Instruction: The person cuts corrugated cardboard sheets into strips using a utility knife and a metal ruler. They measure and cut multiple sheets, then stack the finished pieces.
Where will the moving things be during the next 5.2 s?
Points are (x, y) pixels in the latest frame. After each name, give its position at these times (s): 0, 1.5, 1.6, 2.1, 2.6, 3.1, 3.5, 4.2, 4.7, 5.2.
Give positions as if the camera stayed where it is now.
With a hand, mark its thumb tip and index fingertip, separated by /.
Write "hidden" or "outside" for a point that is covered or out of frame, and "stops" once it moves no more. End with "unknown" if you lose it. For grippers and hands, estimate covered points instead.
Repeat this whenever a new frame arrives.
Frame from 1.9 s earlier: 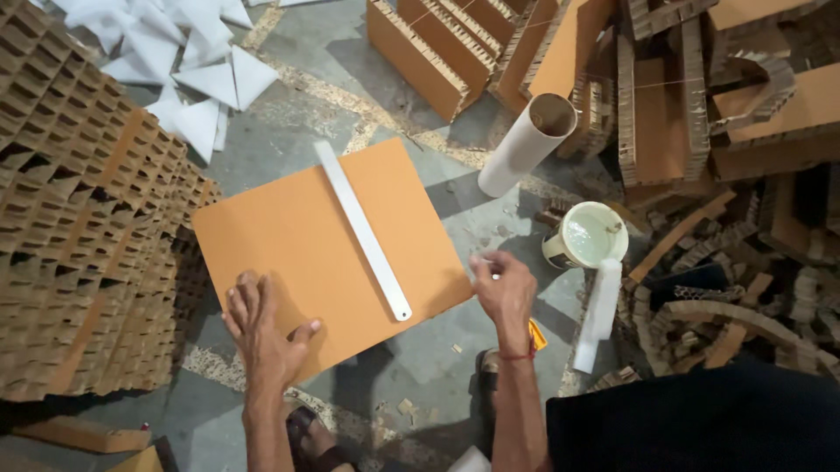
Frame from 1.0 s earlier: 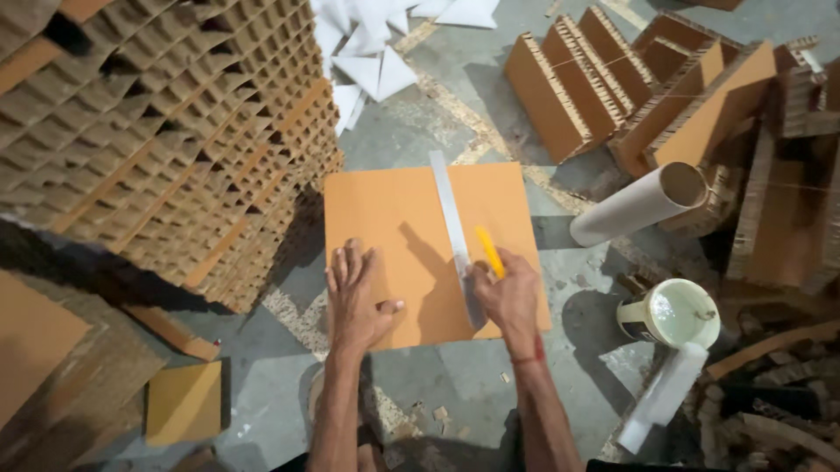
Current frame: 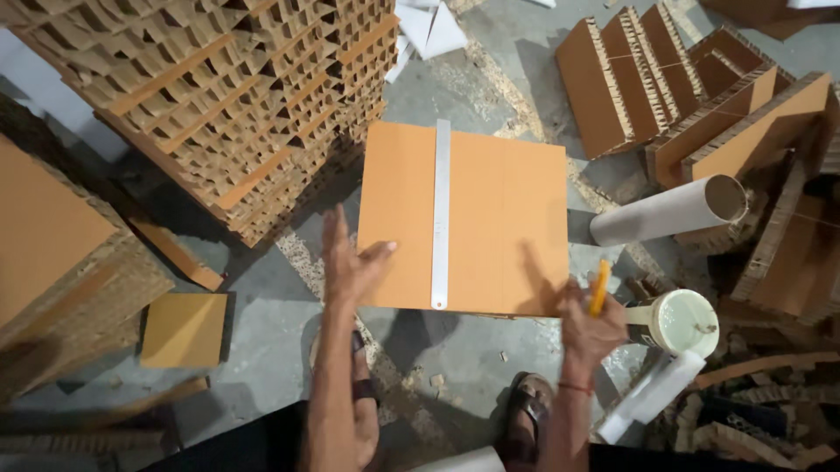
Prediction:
orange-brown cardboard sheet: (463, 219) (483, 227) (485, 225) (486, 221) (487, 219) (492, 220) (497, 224) (492, 210) stops
metal ruler: (441, 215) (441, 215) (441, 215) (441, 215) (441, 215) (441, 215) (441, 215) (477, 215) stops
yellow utility knife: (598, 288) (578, 332) (574, 327) (563, 324) (564, 322) (569, 319) (622, 348) (483, 262) (482, 266) (490, 261)
left hand: (395, 248)/(345, 208) (394, 249)/(403, 243) (393, 248)/(402, 243) (397, 244)/(400, 240) (400, 246)/(403, 243) (403, 248)/(411, 245) (414, 245)/(379, 223) (470, 230)/(470, 188) (472, 235)/(467, 185) (474, 240)/(467, 180)
right hand: (572, 285)/(583, 293) (587, 314)/(566, 315) (561, 323)/(553, 313) (539, 319)/(545, 313) (545, 322)/(545, 313) (550, 312)/(553, 312) (585, 333)/(596, 324) (477, 269)/(487, 254) (480, 275)/(487, 262) (487, 273)/(489, 260)

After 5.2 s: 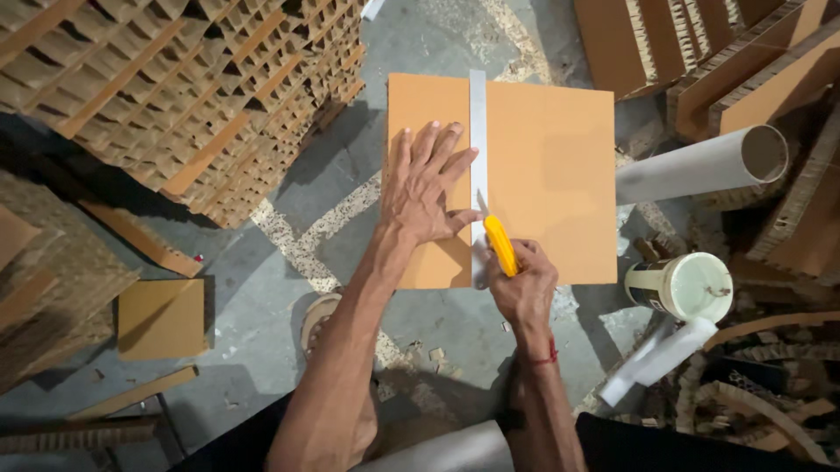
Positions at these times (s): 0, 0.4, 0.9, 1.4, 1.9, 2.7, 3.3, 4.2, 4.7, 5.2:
yellow utility knife: (499, 244) (543, 268) (521, 291) (524, 289) (522, 289) (519, 287) stops
right hand: (494, 256)/(496, 241) (506, 271)/(505, 284) (484, 287)/(478, 301) (486, 289)/(483, 299) (486, 291)/(484, 295) (483, 290)/(479, 301) (483, 292)/(480, 303) (483, 293)/(480, 302) (479, 292)/(476, 302) (477, 291)/(468, 295)

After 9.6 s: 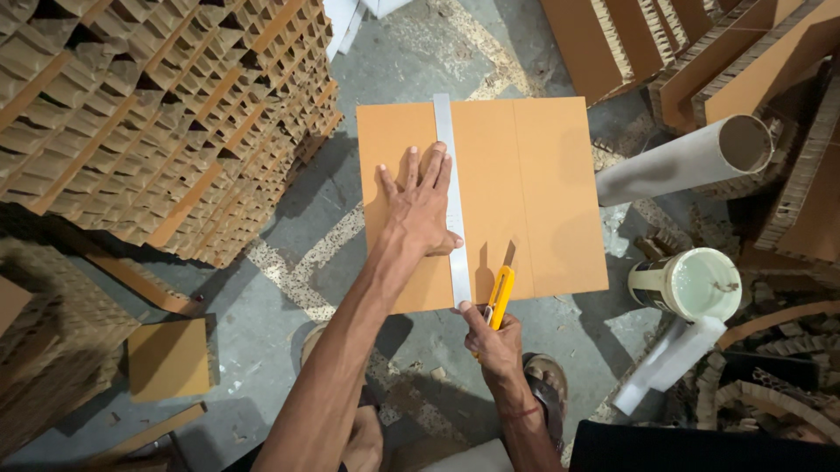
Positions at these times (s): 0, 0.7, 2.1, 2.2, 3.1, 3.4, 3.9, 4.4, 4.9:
yellow utility knife: (500, 295) (499, 296) (464, 131) (464, 130) (473, 217) (481, 260) (495, 335) (498, 358) (515, 377)
right hand: (464, 306)/(459, 316) (463, 307)/(458, 315) (462, 141)/(466, 117) (461, 139)/(466, 115) (471, 227)/(476, 199) (481, 269)/(482, 240) (493, 346)/(494, 311) (498, 374)/(497, 334) (508, 391)/(519, 358)

